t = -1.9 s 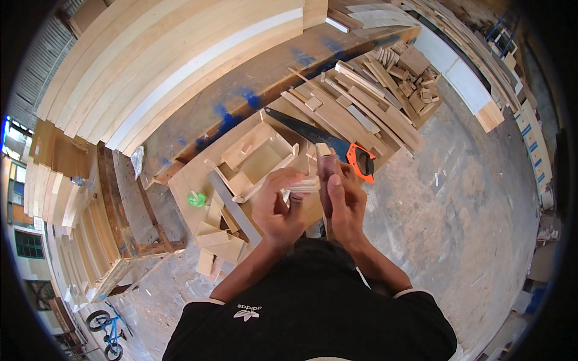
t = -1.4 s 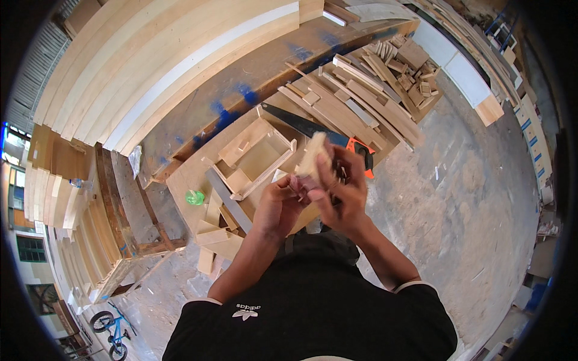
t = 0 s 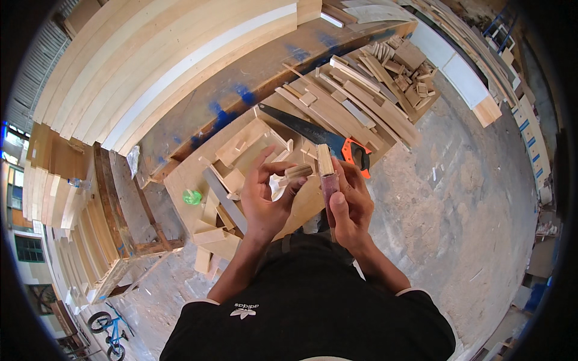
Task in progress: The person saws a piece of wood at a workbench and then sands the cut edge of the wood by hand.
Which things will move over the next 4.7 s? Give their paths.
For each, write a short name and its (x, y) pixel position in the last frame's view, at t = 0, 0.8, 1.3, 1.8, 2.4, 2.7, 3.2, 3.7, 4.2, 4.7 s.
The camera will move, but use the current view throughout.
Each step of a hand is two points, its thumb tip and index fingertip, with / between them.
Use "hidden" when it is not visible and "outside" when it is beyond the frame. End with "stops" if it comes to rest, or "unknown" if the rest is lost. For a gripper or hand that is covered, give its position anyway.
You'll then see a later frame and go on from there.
small plywood piece: (298, 171) (275, 167) (234, 142) (260, 175) (276, 181) (281, 173) (278, 193) (286, 179) (282, 192) (295, 185)
wooden sanding block with sandpaper: (329, 183) (334, 180) (301, 195) (310, 180) (309, 188) (312, 182) (293, 190) (314, 172) (294, 182) (314, 184)
left hand: (304, 180)/(280, 149) (274, 173)/(270, 155) (239, 147)/(238, 138) (262, 175)/(263, 169) (281, 182)/(280, 179) (284, 179)/(282, 171) (287, 196)/(280, 183) (288, 192)/(283, 173) (289, 196)/(284, 182) (301, 197)/(296, 180)
right hand: (331, 193)/(331, 157) (330, 172)/(326, 161) (299, 194)/(296, 186) (308, 177)/(306, 170) (307, 181)/(304, 174) (312, 171)/(305, 160) (297, 208)/(293, 180) (312, 188)/(312, 157) (302, 191)/(299, 161) (318, 177)/(304, 155)

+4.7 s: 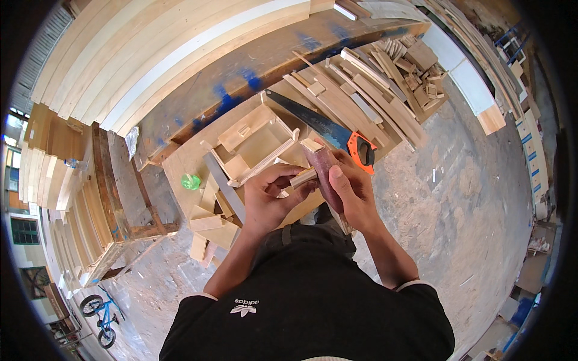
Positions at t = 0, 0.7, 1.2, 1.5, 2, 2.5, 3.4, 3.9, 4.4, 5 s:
small plywood piece: (303, 177) (302, 175) (299, 172) (292, 173) (315, 174) (303, 162) (307, 168) (300, 166) (297, 151) (293, 154)
wooden sanding block with sandpaper: (325, 179) (320, 172) (316, 159) (312, 169) (326, 157) (321, 171) (330, 171) (321, 162) (316, 154) (336, 165)
left hand: (309, 190)/(305, 172) (294, 171)/(294, 162) (297, 176)/(305, 173) (303, 178)/(302, 167) (308, 173)/(311, 164) (301, 167)/(306, 150) (313, 165)/(315, 162) (299, 165)/(302, 163) (304, 152)/(309, 149) (301, 150)/(303, 152)
right hand: (331, 172)/(316, 147) (321, 161)/(310, 151) (318, 172)/(322, 135) (317, 190)/(319, 151) (333, 148)/(325, 128) (327, 166)/(318, 154) (338, 166)/(331, 131) (325, 150)/(319, 122) (322, 142)/(317, 120) (339, 151)/(330, 127)

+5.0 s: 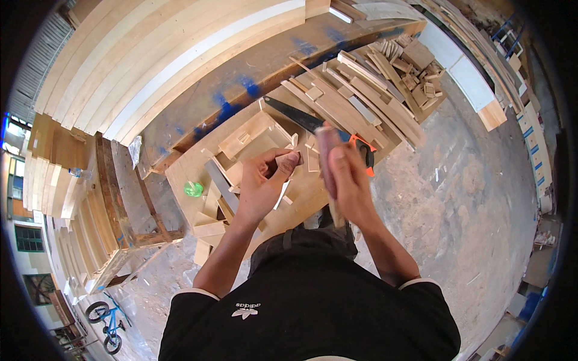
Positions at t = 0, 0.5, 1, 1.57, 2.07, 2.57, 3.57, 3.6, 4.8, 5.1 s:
small plywood piece: (287, 159) (293, 169) (296, 162) (280, 165) (280, 161) (282, 164) (294, 159) (296, 159) (315, 181) (301, 173)
wooden sanding block with sandpaper: (330, 168) (312, 162) (308, 149) (300, 158) (332, 150) (309, 164) (331, 180) (337, 178) (335, 192) (324, 188)
left hand: (294, 155)/(297, 157) (303, 177)/(302, 164) (290, 165)/(292, 156) (279, 169)/(282, 158) (291, 166)/(286, 156) (296, 168)/(298, 166) (301, 164)/(297, 149) (302, 166)/(298, 151) (315, 189)/(309, 171) (303, 177)/(295, 151)
right hand: (331, 154)/(323, 130) (317, 177)/(318, 136) (310, 160)/(303, 127) (303, 176)/(303, 140) (333, 135)/(331, 117) (315, 174)/(314, 138) (344, 163)/(324, 174) (349, 160)/(329, 170) (336, 191)/(334, 166) (328, 192)/(325, 170)

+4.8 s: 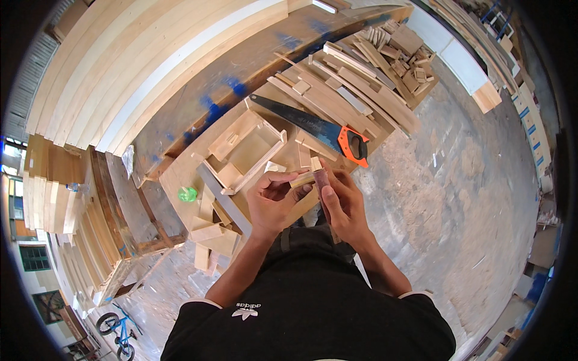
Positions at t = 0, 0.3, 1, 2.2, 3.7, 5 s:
small plywood piece: (303, 180) (288, 172) (284, 173) (290, 174) (289, 170) (292, 175)
wooden sanding block with sandpaper: (324, 190) (312, 186) (313, 176) (309, 162) (311, 160) (311, 156)
left hand: (303, 188)/(296, 170) (291, 177)/(280, 150) (287, 178)/(283, 165) (293, 187)/(283, 169) (291, 183)/(277, 163) (296, 184)/(281, 166)
right hand: (324, 189)/(322, 163) (316, 191)/(313, 167) (317, 191)/(317, 154) (307, 181)/(318, 149) (311, 180)/(317, 149) (309, 176)/(321, 145)

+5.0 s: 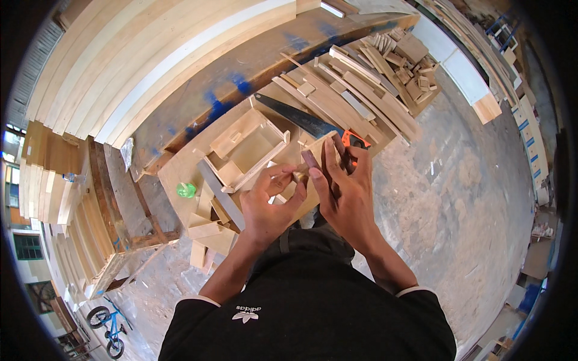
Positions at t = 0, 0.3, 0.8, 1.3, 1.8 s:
small plywood piece: (299, 175) (289, 164) (289, 158) (296, 170) (292, 166)
left hand: (303, 185)/(288, 166) (292, 173)/(276, 155) (286, 174)/(269, 150) (293, 181)/(278, 162) (292, 179)/(278, 163)

